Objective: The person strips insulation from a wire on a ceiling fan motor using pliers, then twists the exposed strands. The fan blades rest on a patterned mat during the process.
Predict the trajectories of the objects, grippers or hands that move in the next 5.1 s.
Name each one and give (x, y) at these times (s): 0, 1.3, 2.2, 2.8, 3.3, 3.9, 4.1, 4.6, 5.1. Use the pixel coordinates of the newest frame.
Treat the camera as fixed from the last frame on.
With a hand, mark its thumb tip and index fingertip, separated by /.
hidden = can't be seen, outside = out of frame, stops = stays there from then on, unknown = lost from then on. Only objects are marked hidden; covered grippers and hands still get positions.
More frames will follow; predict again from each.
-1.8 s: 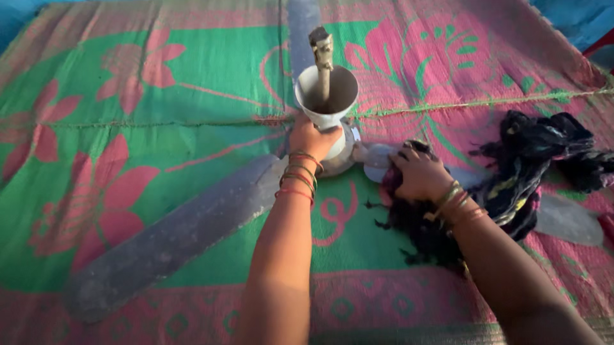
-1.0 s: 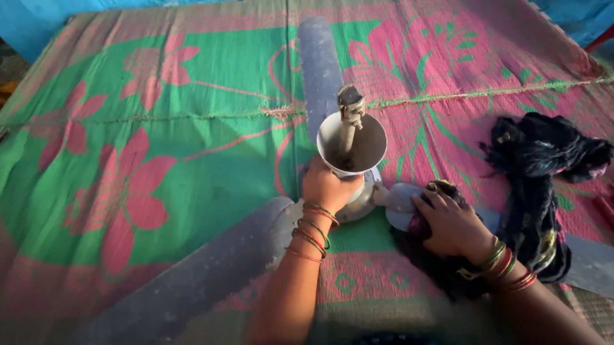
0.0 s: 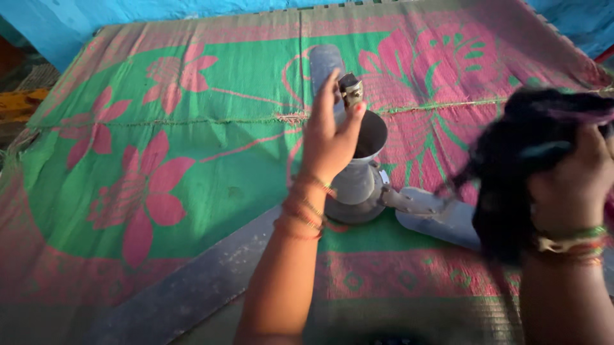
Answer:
grey three-blade ceiling fan: (354, 188) (349, 172) (344, 171) (338, 172) stops
dark patterned cloth: (518, 163) (394, 133) (386, 150) (389, 168) (384, 162) (387, 168) (388, 164) (386, 155) (387, 155)
left hand: (360, 105)/(336, 71) (358, 93)/(349, 65) (347, 89)/(346, 63) (344, 84)/(347, 71) (338, 87)/(338, 71) (341, 90)/(340, 73) (345, 91)/(340, 74) (340, 95)/(340, 77) (343, 94)/(345, 78)
right hand: (561, 131)/(551, 110) (362, 51)/(353, 36) (378, 88)/(381, 76) (361, 125)/(355, 121) (358, 99)/(359, 72) (367, 112)/(366, 100) (385, 93)/(389, 78) (343, 77)/(347, 54) (364, 59)/(363, 58)

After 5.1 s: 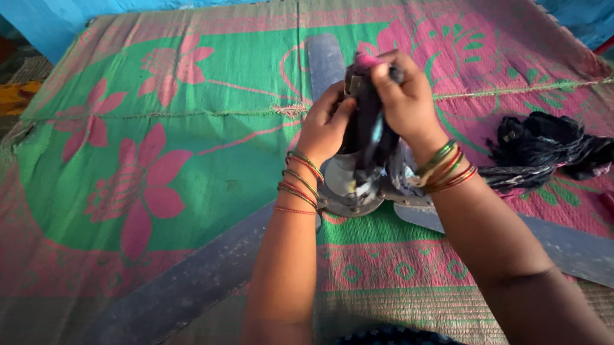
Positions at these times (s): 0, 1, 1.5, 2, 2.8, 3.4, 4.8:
dark patterned cloth: (395, 168) (408, 159) (399, 167) (390, 178) (393, 178) (398, 190) (394, 190)
left hand: (351, 102)/(353, 85) (371, 116)/(357, 85) (347, 106)/(347, 81) (348, 108)/(347, 86) (350, 107)/(348, 100) (354, 111)/(348, 81) (350, 102)/(346, 84)
right hand: (373, 68)/(373, 66) (358, 60)/(353, 66) (420, 58)/(423, 52) (354, 108)/(370, 88) (358, 116)/(345, 97) (352, 99)/(359, 95) (370, 136)/(364, 130)

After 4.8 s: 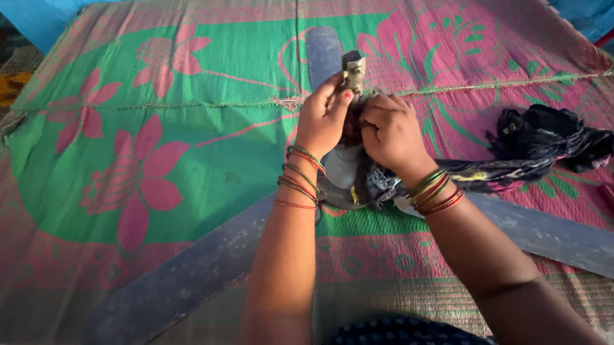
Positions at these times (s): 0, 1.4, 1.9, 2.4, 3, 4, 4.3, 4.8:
dark patterned cloth: (393, 182) (399, 165) (390, 170) (432, 166) (446, 169) (447, 171) (459, 173) (456, 174)
right hand: (369, 127)/(363, 121) (399, 77)/(399, 63) (365, 89)/(370, 76) (353, 102)/(368, 87) (353, 88)/(371, 81) (361, 93)/(370, 85) (357, 87)/(371, 97) (361, 93)/(370, 88)

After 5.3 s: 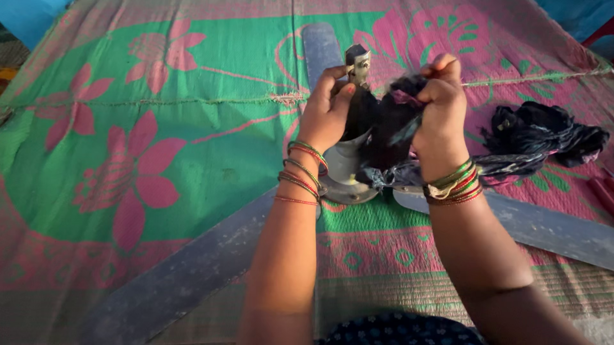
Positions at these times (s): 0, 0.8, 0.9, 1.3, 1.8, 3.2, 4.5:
dark patterned cloth: (405, 163) (407, 167) (412, 152) (407, 161) (433, 169) (442, 169) (444, 167)
right hand: (419, 90)/(435, 68) (402, 77)/(406, 79) (422, 64)/(421, 70) (410, 70)/(417, 74) (360, 105)/(377, 88) (363, 99)/(377, 82) (360, 86)/(375, 83)

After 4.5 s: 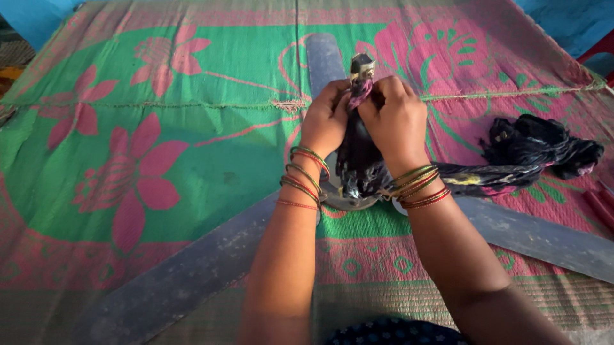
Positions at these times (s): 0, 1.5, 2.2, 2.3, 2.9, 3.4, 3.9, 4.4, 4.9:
dark patterned cloth: (445, 175) (459, 176) (456, 175) (457, 176) (459, 177) (445, 174) stops
left hand: (349, 96)/(352, 85) (352, 82)/(353, 56) stops
right hand: (364, 94)/(379, 91) (364, 81)/(381, 70) (365, 90)/(376, 68) (365, 85)/(377, 69) (382, 70)/(381, 74) (369, 86)/(376, 70) (405, 74)/(405, 63) (367, 106)/(366, 99) (385, 97)/(386, 85)

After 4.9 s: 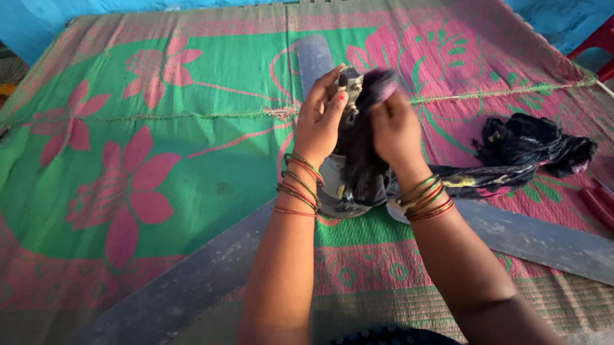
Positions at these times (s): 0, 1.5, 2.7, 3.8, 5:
grey three-blade ceiling fan: (335, 183) (332, 181) (341, 178) (340, 175) (350, 167)
dark patterned cloth: (443, 178) (438, 174) (434, 162) (445, 174) (483, 133)
left hand: (344, 93)/(343, 68) (336, 90)/(335, 65) (335, 92)/(328, 62) (355, 101)/(348, 100) (354, 151)/(305, 115)
right hand: (376, 103)/(377, 91) (355, 145)/(345, 141) (440, 122)/(434, 99) (364, 177)/(356, 174) (541, 63)/(538, 60)

